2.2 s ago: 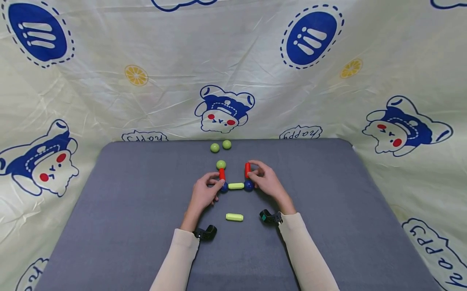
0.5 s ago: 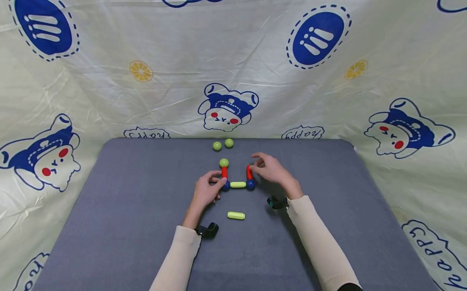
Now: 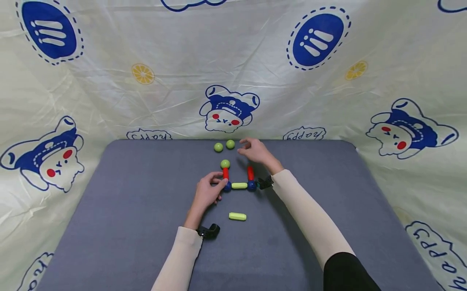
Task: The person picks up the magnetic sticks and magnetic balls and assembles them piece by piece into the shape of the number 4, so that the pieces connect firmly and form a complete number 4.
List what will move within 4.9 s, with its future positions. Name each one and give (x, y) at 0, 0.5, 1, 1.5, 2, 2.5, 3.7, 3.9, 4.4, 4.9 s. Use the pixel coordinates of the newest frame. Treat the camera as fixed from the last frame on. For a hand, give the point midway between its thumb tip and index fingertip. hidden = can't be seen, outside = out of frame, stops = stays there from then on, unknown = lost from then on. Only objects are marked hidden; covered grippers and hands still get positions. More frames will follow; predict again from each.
green magnetic ball: (231, 145) (231, 145) (229, 144) (234, 147) (244, 151) (250, 158) (251, 163) stops
right hand: (247, 147) (239, 142) (238, 143) (242, 145) (252, 150) (258, 156) (260, 162) (261, 162) (261, 162) (265, 168)

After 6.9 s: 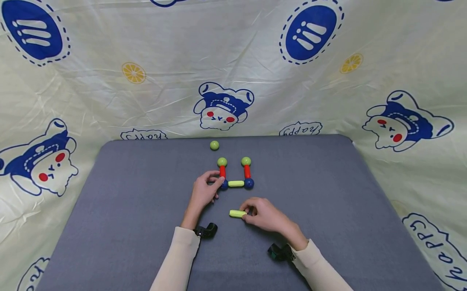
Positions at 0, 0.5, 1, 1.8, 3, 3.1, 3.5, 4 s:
yellow-green magnetic stick: (238, 213) (245, 207) (255, 198) (260, 194) (263, 191) (262, 191) (257, 194) (257, 193)
right hand: (249, 214) (257, 208) (266, 199) (271, 196) (274, 193) (273, 194) (268, 195) (268, 195)

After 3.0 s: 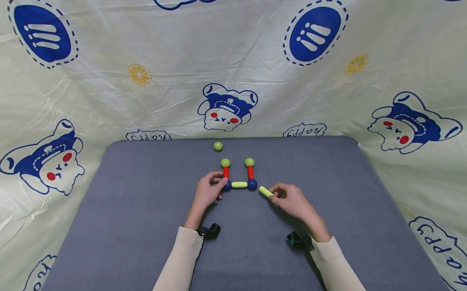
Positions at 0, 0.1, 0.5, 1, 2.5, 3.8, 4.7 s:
yellow-green magnetic stick: (266, 192) (265, 192) (260, 195) (260, 194) (254, 196) stops
right hand: (277, 194) (276, 195) (271, 197) (271, 196) (263, 196) (255, 173) (236, 153)

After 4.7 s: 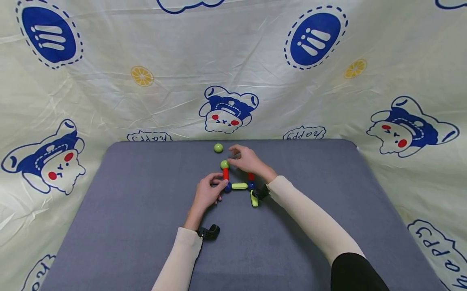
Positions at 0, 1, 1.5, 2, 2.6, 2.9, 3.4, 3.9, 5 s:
green magnetic ball: (218, 148) (218, 148) (218, 147) (218, 147) (219, 147) (220, 148) (224, 150) (234, 167) (254, 209)
right hand: (236, 155) (230, 146) (228, 145) (228, 146) (228, 146) (229, 146) (233, 149) (243, 167) (262, 207)

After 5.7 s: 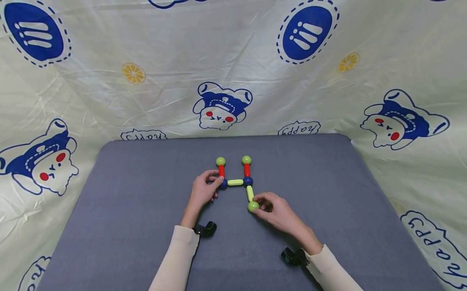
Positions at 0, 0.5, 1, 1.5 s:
right hand: (261, 204) (262, 191) stops

